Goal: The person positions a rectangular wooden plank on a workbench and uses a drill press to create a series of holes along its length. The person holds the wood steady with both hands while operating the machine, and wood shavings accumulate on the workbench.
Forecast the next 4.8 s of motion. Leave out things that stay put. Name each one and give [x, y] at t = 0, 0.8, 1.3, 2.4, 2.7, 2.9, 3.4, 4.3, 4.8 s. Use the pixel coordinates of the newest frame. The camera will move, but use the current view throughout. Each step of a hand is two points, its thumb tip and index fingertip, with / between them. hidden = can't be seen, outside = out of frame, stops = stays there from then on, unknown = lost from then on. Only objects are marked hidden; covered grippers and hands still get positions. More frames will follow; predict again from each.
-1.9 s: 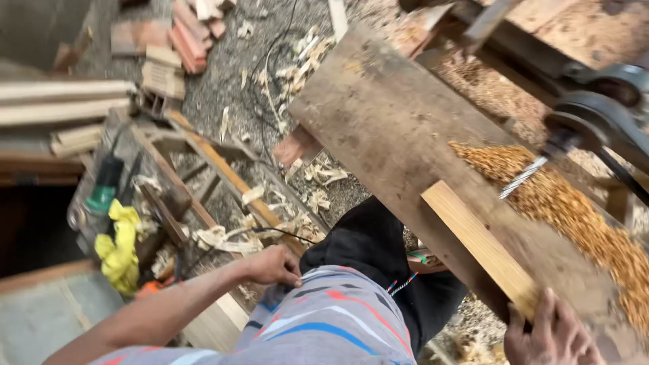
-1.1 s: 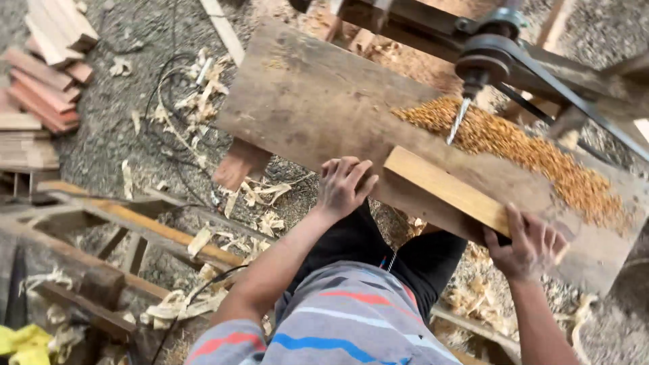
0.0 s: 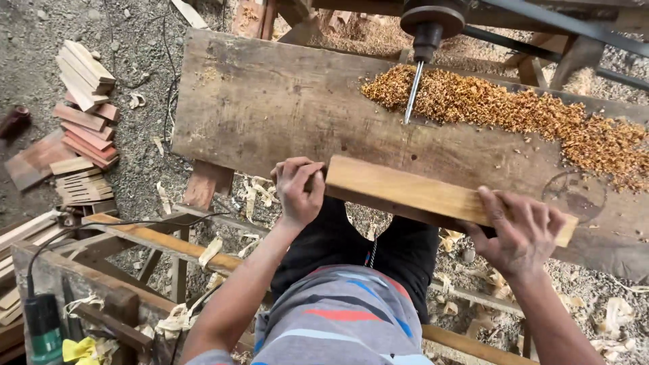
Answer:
light rectangular wooden plank: [448, 201] [405, 204] [386, 220] [385, 235] [407, 220] [419, 221] [422, 203] [429, 224] [429, 223]
left hand: [318, 171]/[322, 166] [360, 194]/[347, 183] [321, 208]/[315, 212] [322, 207]/[294, 210] [332, 208]/[317, 194] [350, 214]/[332, 192] [348, 205]/[334, 168] [325, 205]/[331, 211] [327, 209]/[332, 213]
right hand: [465, 213]/[490, 187] [469, 216]/[494, 215] [481, 242]/[487, 252] [489, 246]/[490, 257] [498, 240]/[515, 230] [501, 240]/[518, 220] [465, 229]/[511, 202] [482, 238]/[476, 233] [482, 243]/[472, 235]

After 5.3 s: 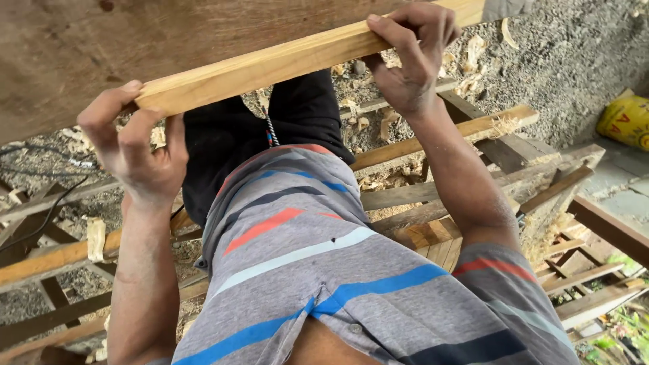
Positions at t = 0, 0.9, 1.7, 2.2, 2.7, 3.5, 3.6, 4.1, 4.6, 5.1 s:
light rectangular wooden plank: [309, 54] [288, 31] [298, 21] outside outside outside outside outside outside outside
left hand: [171, 97]/[155, 112] [137, 91]/[103, 82] [148, 80]/[145, 87] [104, 3]/outside outside outside outside outside outside outside
right hand: [368, 38]/[375, 19] [301, 42]/[296, 24] [327, 29]/[322, 34] [281, 29]/outside outside outside outside outside outside outside

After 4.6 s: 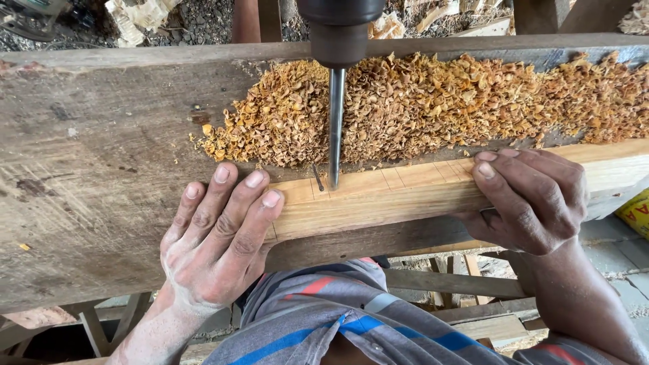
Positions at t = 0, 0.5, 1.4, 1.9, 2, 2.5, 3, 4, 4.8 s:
light rectangular wooden plank: [471, 186] [482, 189] [484, 183] [484, 182] [483, 181] [431, 202] [436, 195] [439, 195] [443, 192]
left hand: [245, 230]/[274, 197] [238, 227]/[274, 196] [237, 221]/[274, 185] [237, 218]/[271, 183] [233, 221]/[271, 184] [231, 245]/[244, 213] [218, 238]/[233, 208] [222, 235]/[229, 207] [194, 234]/[225, 201]
right hand: [472, 197]/[484, 171] [465, 200]/[489, 169] [462, 199]/[495, 161] [463, 197]/[496, 160] [461, 203]/[494, 161] [437, 218]/[462, 185] [442, 216]/[462, 178] [447, 217]/[463, 175] [448, 210]/[471, 170]

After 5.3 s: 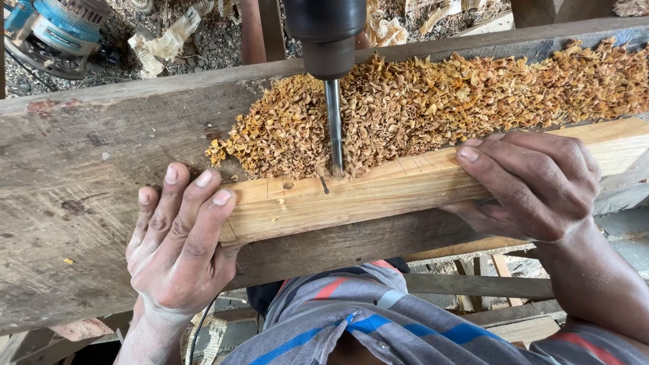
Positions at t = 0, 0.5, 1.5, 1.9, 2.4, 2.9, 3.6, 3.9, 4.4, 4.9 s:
left hand: [193, 229]/[228, 197] [242, 244]/[235, 211] [245, 240]/[248, 205] [244, 239]/[247, 203] [232, 229]/[244, 195] [235, 237]/[246, 205] [219, 225]/[234, 194] [250, 240]/[243, 206] [241, 227]/[239, 196] [240, 233]/[246, 205]

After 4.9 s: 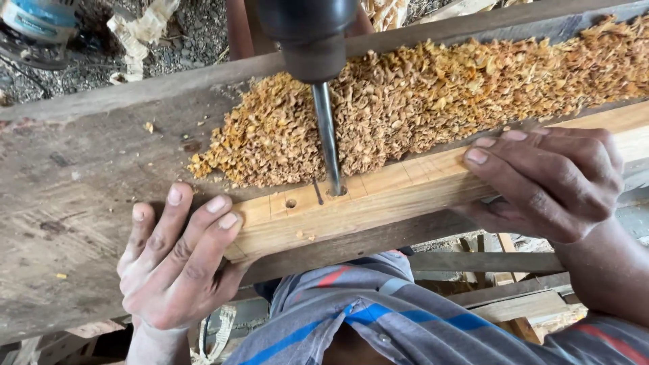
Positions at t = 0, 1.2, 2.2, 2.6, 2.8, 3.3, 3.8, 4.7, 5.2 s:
light rectangular wooden plank: [438, 180] [438, 182] [462, 181] [463, 179] [463, 181] [451, 187] [464, 186] [479, 168] [480, 172]
left hand: [228, 254]/[233, 223] [235, 250]/[232, 217] [250, 256]/[261, 216] [238, 256]/[258, 216] [228, 246]/[257, 213] [217, 238]/[247, 204] [257, 270]/[265, 227] [260, 237]/[266, 202] [279, 246]/[278, 217]
right hand: [454, 204]/[474, 156] [463, 211]/[481, 153] [479, 203]/[499, 155] [485, 202]/[499, 155] [474, 203]/[500, 156] [468, 203]/[499, 153] [476, 192]/[500, 160] [484, 188]/[520, 142] [484, 189]/[514, 146]

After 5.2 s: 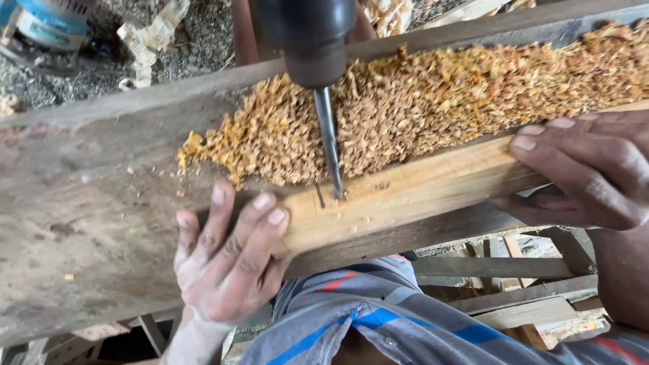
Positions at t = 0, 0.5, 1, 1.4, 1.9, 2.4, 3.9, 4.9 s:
light rectangular wooden plank: [485, 171] [492, 181] [522, 230] [561, 248] [555, 282] [451, 219] [443, 197] [450, 198]
left hand: [283, 245]/[282, 216] [242, 243]/[271, 206] [274, 287]/[256, 255] [276, 319]/[264, 277] [362, 363]/[328, 345] [284, 289]/[279, 252] [231, 253]/[255, 220] [270, 274]/[271, 230]
right hand: [490, 190]/[520, 146] [485, 203]/[526, 153] [502, 234]/[543, 178] [515, 240]/[566, 189] [478, 274]/[486, 240] [454, 229]/[477, 200] [458, 213]/[487, 167] [467, 212]/[496, 164]

